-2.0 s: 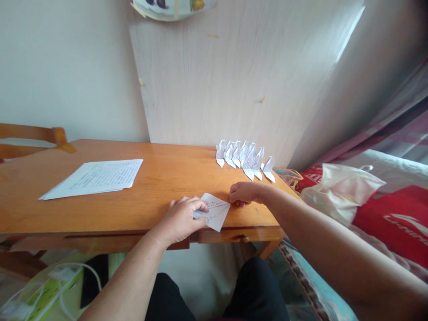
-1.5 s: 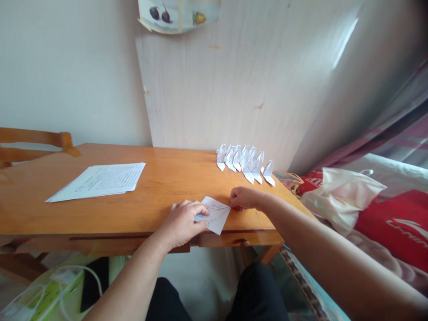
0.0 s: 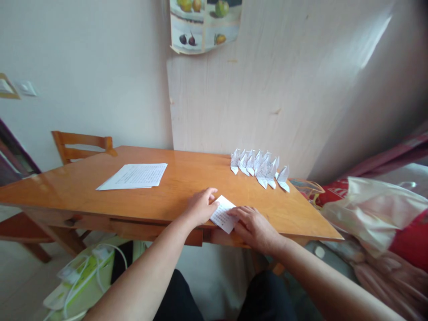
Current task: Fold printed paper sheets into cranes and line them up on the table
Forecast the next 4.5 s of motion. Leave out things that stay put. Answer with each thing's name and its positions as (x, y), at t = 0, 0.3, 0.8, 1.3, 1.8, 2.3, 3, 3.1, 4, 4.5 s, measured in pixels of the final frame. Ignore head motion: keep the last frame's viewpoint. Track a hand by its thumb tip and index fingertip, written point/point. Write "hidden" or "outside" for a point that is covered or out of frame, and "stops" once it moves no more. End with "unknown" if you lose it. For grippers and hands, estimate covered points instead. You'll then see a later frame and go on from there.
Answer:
left hand: (217, 202)/(217, 193) (229, 236)/(229, 218) (224, 226)/(221, 227) (222, 213)/(216, 221) (219, 212)/(216, 218) (217, 215)/(215, 217) (216, 217)/(216, 216) (216, 217)/(216, 216) (216, 217)/(220, 220) (216, 223)/(222, 225)
right hand: (235, 225)/(227, 218) (237, 223)/(228, 216) (252, 219)/(241, 211) (248, 218)/(240, 207) (243, 211)/(239, 205) (243, 210)/(241, 208) (242, 214)/(241, 211) (242, 213)/(241, 211) (241, 215)/(242, 213) (241, 216)/(242, 215)

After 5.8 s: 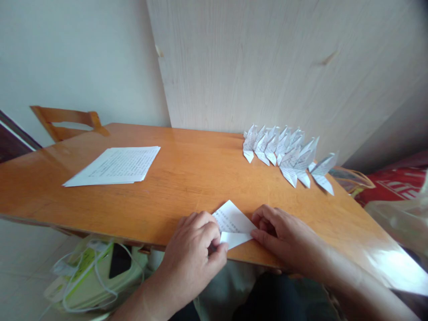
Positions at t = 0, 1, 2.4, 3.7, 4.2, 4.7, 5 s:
left hand: (219, 244)/(215, 250) (217, 238)/(215, 246) (214, 240)/(216, 239) (221, 248)/(246, 242) (225, 248)/(245, 241) stops
right hand: (257, 232)/(259, 230) (257, 231)/(259, 230) (256, 231)/(258, 230) (258, 228)/(259, 228) (269, 232)/(259, 219) (250, 270)/(244, 238) (265, 264)/(263, 236)

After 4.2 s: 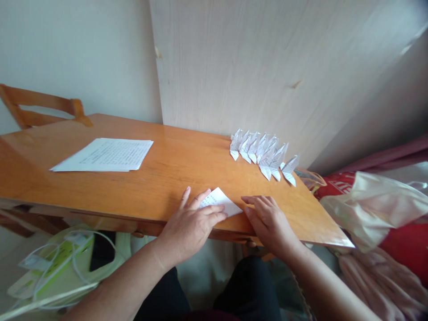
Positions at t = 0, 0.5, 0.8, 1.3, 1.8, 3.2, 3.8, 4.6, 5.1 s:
small folded printed paper square: (220, 204) (218, 203) (219, 204) (219, 203) (216, 206) (217, 207) (212, 205) (211, 203) (214, 206)
left hand: (214, 223)/(229, 217) (216, 223)/(231, 216) (214, 223)/(229, 217) (215, 222)/(230, 215) (197, 220)/(212, 219) (199, 222)/(212, 220) (198, 223)/(209, 222) (205, 221)/(209, 222) (206, 221)/(209, 223)
right hand: (248, 209)/(241, 201) (232, 236)/(228, 214) (244, 231)/(243, 213) (227, 242)/(226, 214) (222, 252)/(223, 217) (213, 252)/(209, 222) (218, 223)/(220, 224) (212, 225)/(219, 225) (225, 221)/(228, 220)

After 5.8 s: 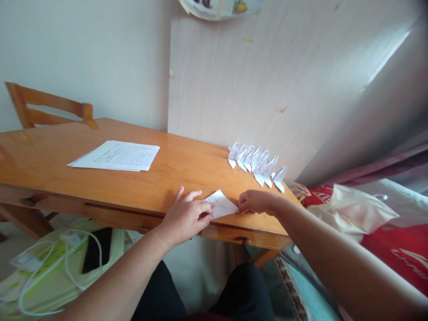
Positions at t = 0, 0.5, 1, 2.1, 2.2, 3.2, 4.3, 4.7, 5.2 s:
small folded printed paper square: (220, 205) (221, 205) (216, 204) (219, 207) (221, 207) (231, 212) stops
left hand: (211, 217)/(212, 218) (210, 216)/(211, 219) (209, 217)/(210, 214) (209, 218)/(216, 219) (211, 218)/(217, 219) (223, 210)/(230, 210) (215, 216)/(226, 211) stops
right hand: (240, 214)/(243, 212) (247, 211)/(245, 209) (222, 214)/(225, 210) (226, 201)/(218, 197) (230, 202)/(222, 198) (250, 228)/(242, 222) (247, 231)/(240, 212) (248, 224)/(241, 214) (247, 218)/(240, 211)

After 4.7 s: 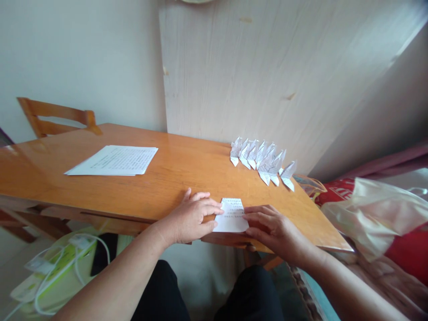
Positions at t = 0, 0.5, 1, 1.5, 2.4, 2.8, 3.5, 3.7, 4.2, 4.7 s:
small folded printed paper square: (231, 216) (231, 215) (230, 214) (228, 209) stops
left hand: (214, 223)/(225, 216) (213, 224)/(225, 215) (213, 224)/(226, 214) (217, 221)/(226, 211) (214, 220)/(221, 223) (206, 224)/(215, 230) (216, 225)/(226, 222) stops
right hand: (250, 231)/(241, 219) (248, 224)/(240, 216) (246, 221)/(239, 217) (244, 206)/(241, 209) (237, 204)/(239, 211) stops

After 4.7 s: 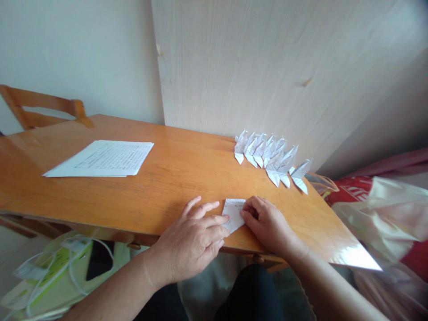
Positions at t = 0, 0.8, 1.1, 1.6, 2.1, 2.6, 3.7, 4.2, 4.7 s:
left hand: (221, 241)/(231, 239) (217, 231)/(234, 226) (225, 222)/(235, 226) (230, 220)/(234, 223) (228, 220)/(237, 223) (232, 218)/(235, 224) (232, 219)/(239, 225) stops
right hand: (246, 212)/(248, 216) (246, 213)/(246, 215) (246, 213)/(246, 215) (246, 213)/(246, 214) (245, 212)/(246, 215) (246, 211)/(245, 214) (239, 247)/(224, 235) (237, 256)/(222, 235) (234, 258)/(221, 236)

